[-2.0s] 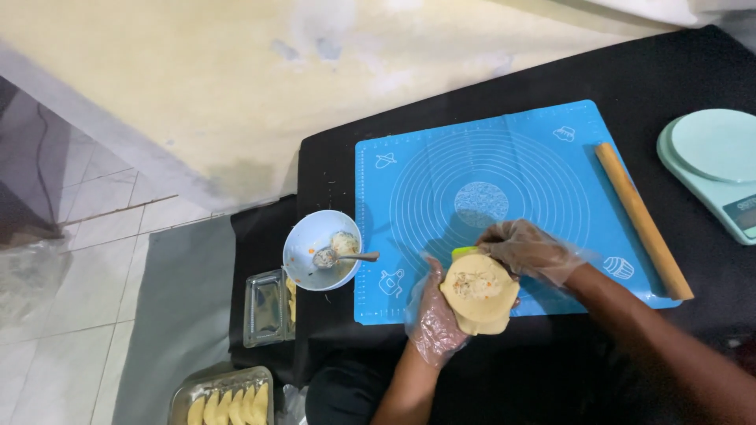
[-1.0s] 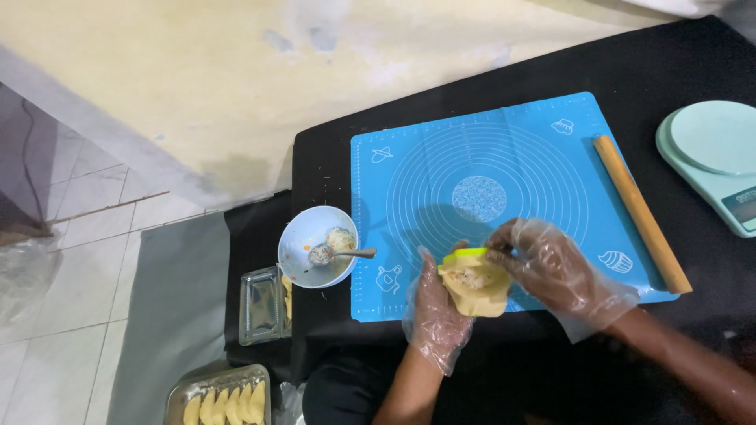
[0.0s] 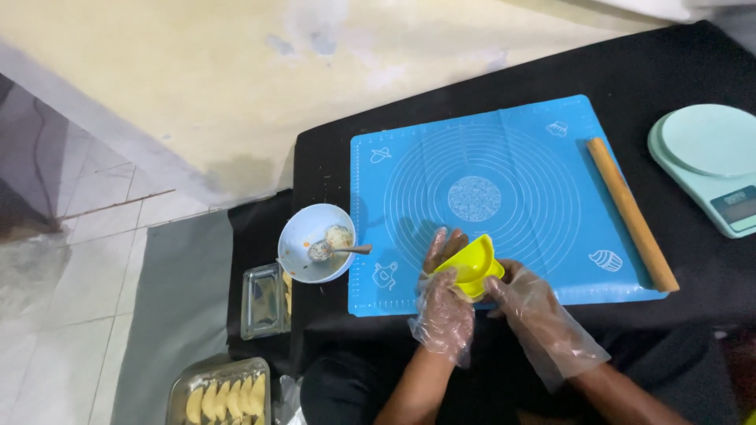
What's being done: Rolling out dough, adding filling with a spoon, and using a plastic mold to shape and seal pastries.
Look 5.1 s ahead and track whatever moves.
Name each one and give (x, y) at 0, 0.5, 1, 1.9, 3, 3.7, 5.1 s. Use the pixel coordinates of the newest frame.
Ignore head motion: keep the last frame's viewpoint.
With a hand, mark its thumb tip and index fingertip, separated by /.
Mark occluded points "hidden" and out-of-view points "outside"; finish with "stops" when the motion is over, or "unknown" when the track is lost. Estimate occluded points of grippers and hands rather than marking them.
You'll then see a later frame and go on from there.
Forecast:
yellow-green plastic pastry mold: (471, 267) (477, 289) (468, 287) (465, 278) (459, 270) (466, 278) (457, 284)
dough wrapper with filling: (473, 280) (477, 257) (463, 257) hidden hidden hidden hidden
left hand: (452, 274)/(441, 233) (492, 283)/(473, 248) (475, 267)/(460, 255) (454, 252)/(448, 253) (446, 248)/(445, 252) (468, 263)/(459, 260) (453, 265)/(445, 265)
right hand: (484, 280)/(492, 266) (477, 286)/(487, 259) (471, 282)/(484, 271) (465, 264)/(470, 261) (465, 260)/(470, 269) (477, 263)/(480, 267) (498, 288)/(490, 273)

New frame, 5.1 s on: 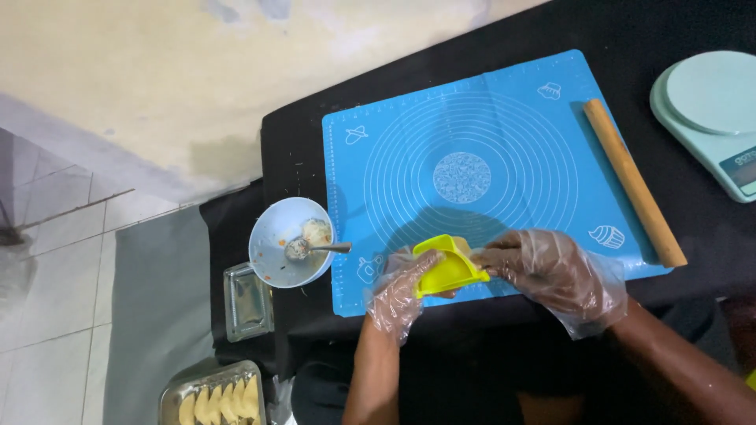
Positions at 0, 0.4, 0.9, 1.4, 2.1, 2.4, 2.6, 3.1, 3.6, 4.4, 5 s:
yellow-green plastic pastry mold: (448, 267) (461, 284) (460, 293) (465, 295) (451, 265) (449, 262) (453, 264) (482, 293) (481, 310) (505, 331) (501, 340)
strip of excess dough: (464, 247) (480, 269) (465, 257) (473, 260) (485, 272) (485, 278) (490, 274) (505, 264) (508, 278) (528, 297) (569, 287)
left hand: (442, 248)/(435, 247) (456, 262)/(449, 261) (454, 277)/(455, 263) (464, 286)/(453, 246) (474, 267)/(455, 256) (469, 267)/(448, 253) (467, 269)/(450, 256) (494, 308)/(480, 285) (492, 324)/(487, 281) (520, 349)/(516, 318) (512, 361)/(506, 337)
right hand: (491, 274)/(481, 258) (484, 263)/(484, 259) (480, 269)/(462, 246) (466, 273)/(460, 259) (459, 299)/(478, 259) (461, 285)/(475, 269) (474, 283)/(475, 275) (514, 260)/(496, 242) (512, 260)/(496, 261) (532, 305)/(510, 270) (568, 288)/(559, 272)

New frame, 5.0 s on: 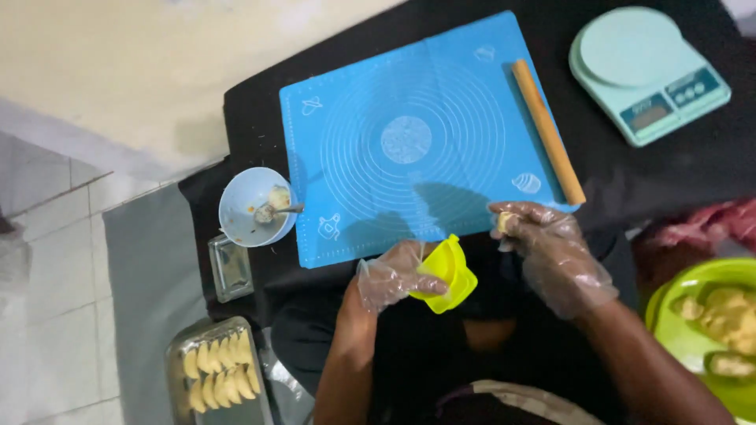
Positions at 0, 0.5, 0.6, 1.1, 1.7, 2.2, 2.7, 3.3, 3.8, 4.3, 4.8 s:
yellow-green plastic pastry mold: (446, 275) (432, 205) (437, 199) (434, 207) (434, 210) (423, 200) (429, 197) (428, 192) (424, 183) (422, 180) (418, 180)
strip of excess dough: (507, 223) (734, 262) hidden hidden hidden hidden hidden hidden hidden hidden hidden
left hand: (455, 291)/(452, 272) (439, 216)/(430, 209) (442, 208)/(437, 201) (450, 207)/(440, 207) (446, 213)/(439, 206) (444, 200)/(432, 197) (414, 199)/(428, 202) (440, 196)/(429, 186) (421, 183)/(410, 177) (418, 182)/(408, 179) (411, 178)/(401, 178)
right hand: (505, 223)/(498, 210) (703, 322)/(726, 270) outside outside outside/(752, 266) (434, 197)/(441, 192) (444, 190)/(448, 191) (424, 180)/(441, 204) (426, 164)/(438, 171) (427, 166)/(442, 165) (429, 161)/(443, 163)

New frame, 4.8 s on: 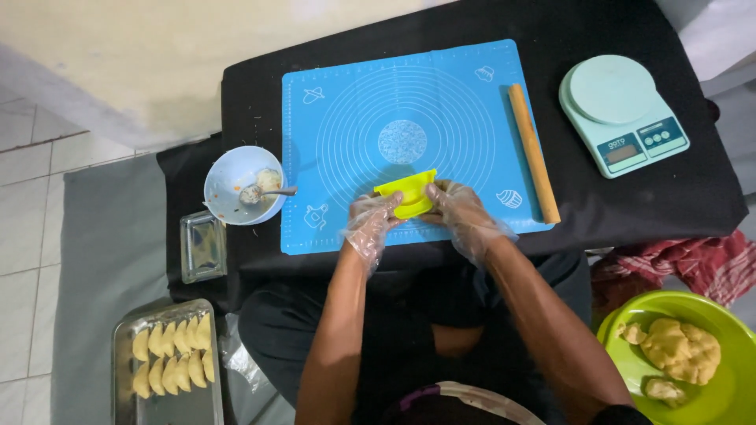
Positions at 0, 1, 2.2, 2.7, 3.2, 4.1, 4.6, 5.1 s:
yellow-green plastic pastry mold: (408, 195) (417, 196) (421, 203) (414, 214) (417, 213) (405, 210) (404, 197) (406, 208)
left hand: (401, 193)/(388, 191) (403, 182)/(402, 189) (423, 192)/(414, 195) (414, 191)/(412, 194) (414, 191)/(415, 195) (401, 195)/(405, 192) (393, 185)/(393, 187) (395, 182)/(396, 195)
right hand: (426, 178)/(433, 182) (436, 172)/(436, 184) (419, 173)/(428, 193) (420, 178)/(430, 184) (414, 181)/(424, 187) (408, 184)/(406, 158) (405, 160)/(422, 185) (396, 165)/(409, 188)

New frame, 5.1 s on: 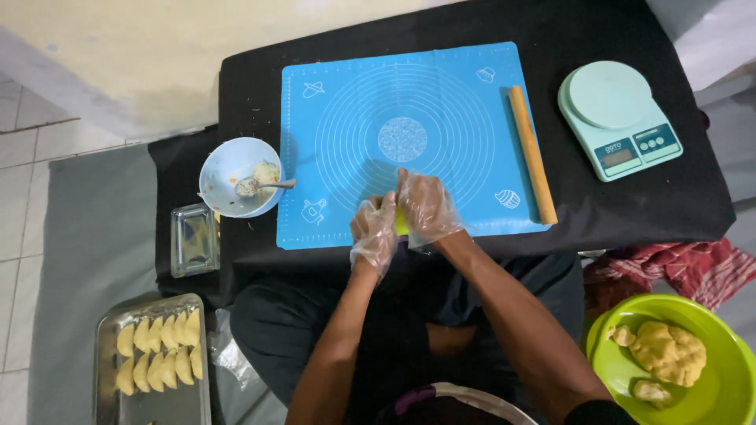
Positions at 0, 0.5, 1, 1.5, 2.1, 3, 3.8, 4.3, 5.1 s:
yellow-green plastic pastry mold: (402, 217) (401, 207) (403, 213) (411, 217) (411, 219) (412, 231) (405, 188) (406, 181) (398, 191)
left hand: (392, 191)/(392, 204) (387, 184)/(387, 200) (403, 191)/(396, 204) (408, 187)/(400, 207) (410, 181)/(400, 204) (405, 201)/(398, 218) (403, 170)/(398, 181) (401, 157)/(395, 174) (397, 163)/(392, 185)
right hand: (393, 174)/(405, 197) (393, 175)/(408, 197) (394, 183)/(414, 194) (411, 186)/(417, 207) (401, 192)/(422, 202) (408, 210)/(412, 221) (405, 176)/(409, 171) (420, 165)/(420, 162) (394, 152)/(407, 177)

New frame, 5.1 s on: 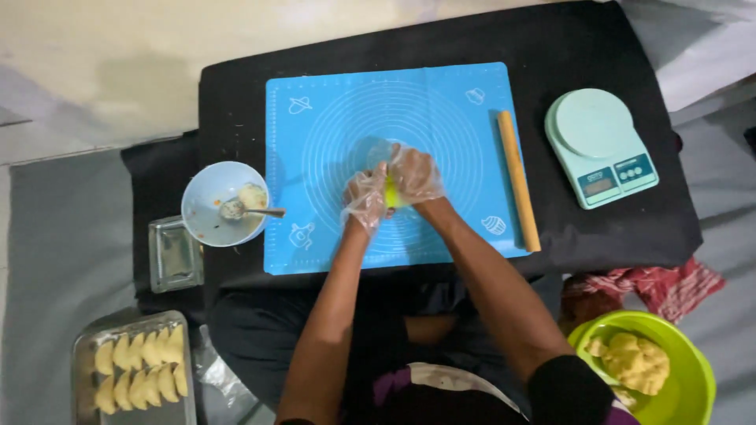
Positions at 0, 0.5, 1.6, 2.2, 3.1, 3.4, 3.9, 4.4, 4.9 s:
yellow-green plastic pastry mold: (392, 191) (393, 189) (396, 184) (398, 183) (398, 185) (391, 185) (388, 184) (396, 189) (388, 176)
left hand: (393, 166)/(387, 185) (395, 162)/(392, 184) (398, 160)/(389, 185) (408, 153)/(398, 178) (392, 160)/(390, 179) (393, 161)/(387, 176) (398, 159)/(391, 174) (385, 170)/(389, 175) (393, 172)/(379, 178)
right hand: (388, 150)/(401, 175) (378, 154)/(396, 171) (387, 153)/(396, 152) (409, 148)/(417, 170) (389, 160)/(394, 153) (384, 158)/(396, 157) (392, 163)/(395, 159) (388, 139)/(413, 166) (394, 144)/(402, 149)

